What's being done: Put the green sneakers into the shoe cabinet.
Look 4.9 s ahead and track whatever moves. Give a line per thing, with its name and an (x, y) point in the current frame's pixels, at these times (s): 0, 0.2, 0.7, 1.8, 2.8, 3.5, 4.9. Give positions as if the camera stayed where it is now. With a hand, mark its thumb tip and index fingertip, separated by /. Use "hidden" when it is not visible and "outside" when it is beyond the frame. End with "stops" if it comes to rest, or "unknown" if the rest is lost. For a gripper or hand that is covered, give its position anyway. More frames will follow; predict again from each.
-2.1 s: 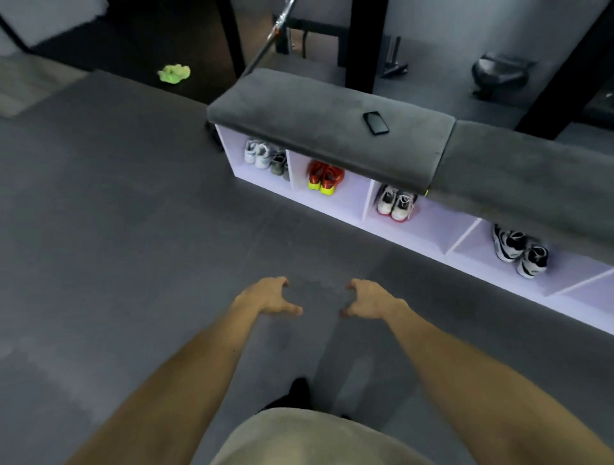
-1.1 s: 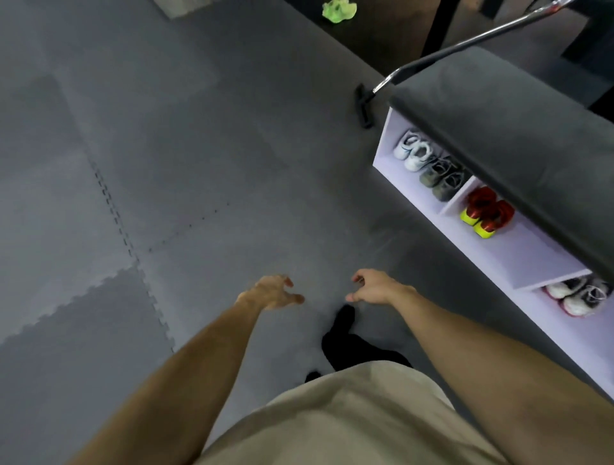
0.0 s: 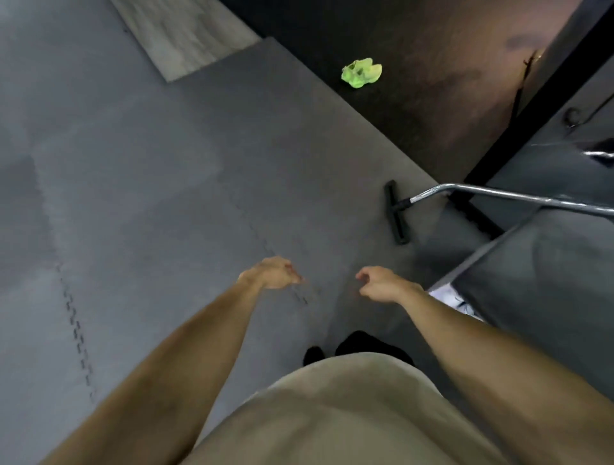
neon green sneaker: (357, 69) (357, 69) (357, 69) (357, 69) (357, 69) (358, 68) outside
neon green sneaker: (366, 77) (366, 77) (366, 77) (366, 77) (366, 77) (368, 75) outside
left hand: (305, 272)/(298, 269) (312, 193)/(300, 190) (325, 97)/(317, 103) outside (353, 12)/(354, 17) (344, 75)/(344, 76) outside
right hand: (357, 288)/(356, 272) (352, 204)/(357, 191) (358, 106)/(365, 106) outside (363, 13)/(369, 20) (349, 76)/(352, 78) outside

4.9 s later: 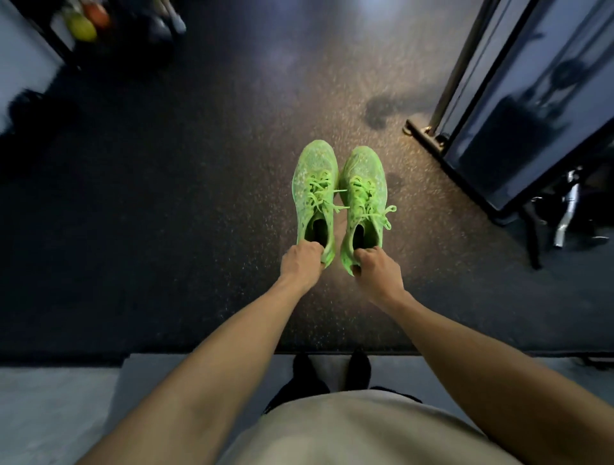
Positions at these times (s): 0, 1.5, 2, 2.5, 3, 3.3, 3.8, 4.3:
left hand: (319, 258)/(316, 256) outside unknown

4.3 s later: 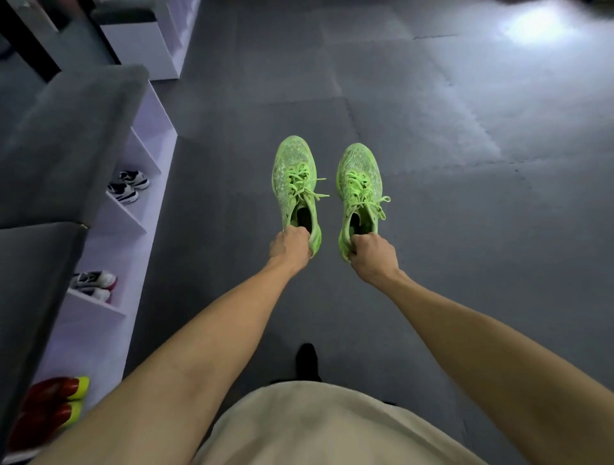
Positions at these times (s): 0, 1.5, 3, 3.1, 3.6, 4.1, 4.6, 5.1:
neon green sneaker: (296, 192) (141, 85) (129, 185) (135, 196) (140, 232) (113, 248) (98, 255) (97, 253)
neon green sneaker: (360, 197) (176, 52) (134, 164) (139, 178) (143, 214) (118, 231) (105, 239) (103, 238)
left hand: (305, 247)/(302, 244) (184, 116)/(181, 119) (167, 195)/(167, 198) (171, 204)/(170, 207) (166, 236)/(165, 239) (139, 252)/(135, 254) (119, 256)/(108, 258) (127, 254)/(103, 253)
right hand: (361, 251)/(358, 252) (207, 85)/(206, 88) (167, 174)/(167, 176) (169, 186)/(169, 187) (165, 220)/(165, 222) (139, 237)/(136, 239) (120, 245)/(113, 246) (125, 246)/(107, 241)

